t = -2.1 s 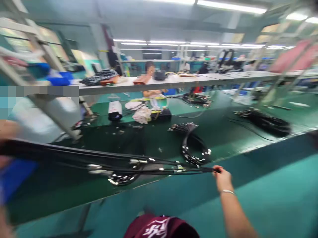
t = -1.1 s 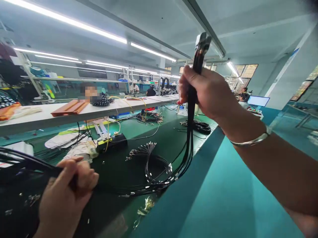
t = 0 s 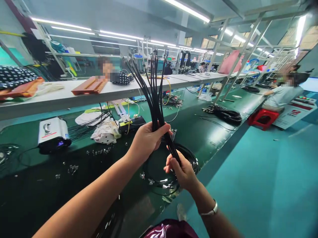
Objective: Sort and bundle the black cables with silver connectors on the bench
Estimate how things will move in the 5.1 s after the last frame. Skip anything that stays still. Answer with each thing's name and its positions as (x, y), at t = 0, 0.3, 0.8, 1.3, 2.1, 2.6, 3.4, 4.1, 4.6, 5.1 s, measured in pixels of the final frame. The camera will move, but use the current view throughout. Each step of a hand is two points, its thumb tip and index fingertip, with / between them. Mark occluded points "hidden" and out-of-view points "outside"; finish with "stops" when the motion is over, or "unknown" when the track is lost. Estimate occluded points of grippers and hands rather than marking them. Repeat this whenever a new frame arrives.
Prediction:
bundle of black cables with silver connectors: (164, 185) (180, 179) (197, 169) (188, 177) (188, 176) (189, 176) (190, 177) (185, 166) stops
left hand: (170, 125)/(170, 132) (152, 116)/(156, 119) (177, 125)/(170, 119) unknown
right hand: (174, 161)/(168, 150) (204, 147)/(195, 143) (204, 136)/(198, 137) (187, 144)/(184, 146) (189, 148)/(185, 146) (186, 147)/(185, 144) (179, 144)/(177, 141) (177, 168)/(175, 167) (126, 219)/(132, 219) (129, 217)/(132, 216)

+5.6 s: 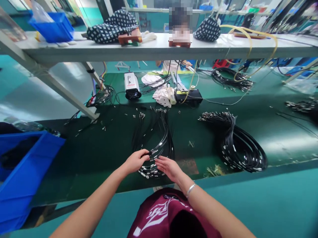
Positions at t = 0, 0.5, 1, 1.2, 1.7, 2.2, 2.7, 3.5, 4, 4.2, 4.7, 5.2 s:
bundle of black cables with silver connectors: (157, 152) (149, 149) (141, 147) (141, 145) (137, 145) (140, 146) (141, 146) (136, 127) (142, 139) (143, 139) (147, 143) (145, 142)
left hand: (149, 157)/(151, 157) (144, 153)/(146, 150) (136, 147)/(138, 148) (135, 146)/(136, 147) (136, 150)/(137, 150) (138, 148)/(139, 149) (141, 150)/(142, 149) (136, 131)/(138, 131) (143, 144)/(146, 143) (144, 144)/(146, 142) (147, 146)/(148, 147) (143, 144)/(145, 144)
right hand: (160, 161)/(159, 158) (153, 149)/(153, 146) (144, 147)/(148, 145) (144, 147)/(148, 145) (138, 147)/(144, 144) (143, 148)/(145, 144) (143, 148)/(147, 143) (160, 156)/(161, 154) (155, 153)/(156, 150) (154, 153)/(156, 150) (151, 144)/(150, 145) (145, 140)/(147, 140)

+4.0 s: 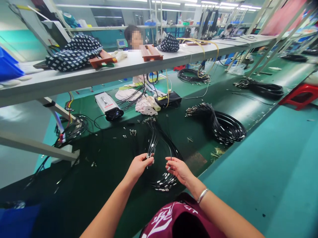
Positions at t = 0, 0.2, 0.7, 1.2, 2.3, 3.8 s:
bundle of black cables with silver connectors: (150, 155) (150, 154) (157, 156) (155, 156) (154, 159) (170, 167)
left hand: (154, 158)/(155, 156) (155, 157)/(155, 155) (160, 158)/(160, 159) (154, 159)/(154, 158) (153, 159)/(153, 161) (142, 167)/(156, 165)
right hand: (168, 162)/(167, 159) (168, 162)/(167, 159) (161, 155)/(159, 156) (154, 154)/(154, 153) (155, 157)/(155, 153) (165, 136)/(161, 134)

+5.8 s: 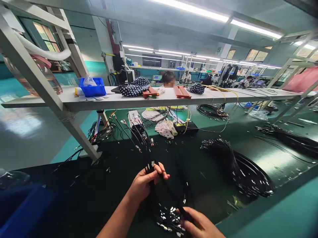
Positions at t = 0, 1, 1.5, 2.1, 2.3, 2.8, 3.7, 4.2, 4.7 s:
bundle of black cables with silver connectors: (169, 205) (190, 211) (195, 204) (198, 210) (199, 213) (198, 211) (202, 213) stops
small bunch of black cables: (147, 155) (86, 206) hidden hidden hidden hidden (144, 234) stops
left hand: (158, 172)/(160, 174) (104, 172)/(97, 174) (204, 192)/(203, 194) (204, 192)/(203, 197) (207, 197)/(206, 202) (203, 189)/(201, 193) (212, 196)/(209, 196) (204, 191)/(203, 195) (205, 185)/(204, 188)
right hand: (185, 219)/(178, 210) (194, 172)/(188, 177) (216, 178)/(211, 174) (221, 173)/(215, 167) (220, 172)/(213, 167) (226, 175)/(218, 172) (222, 175)/(214, 173) (224, 174)/(216, 172) (218, 174)/(210, 175)

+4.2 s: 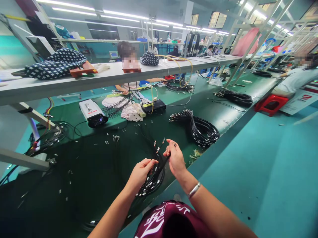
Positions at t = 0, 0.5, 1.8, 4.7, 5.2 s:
right hand: (172, 141)/(168, 141) (168, 143)/(164, 146) (165, 144)/(163, 144) unknown

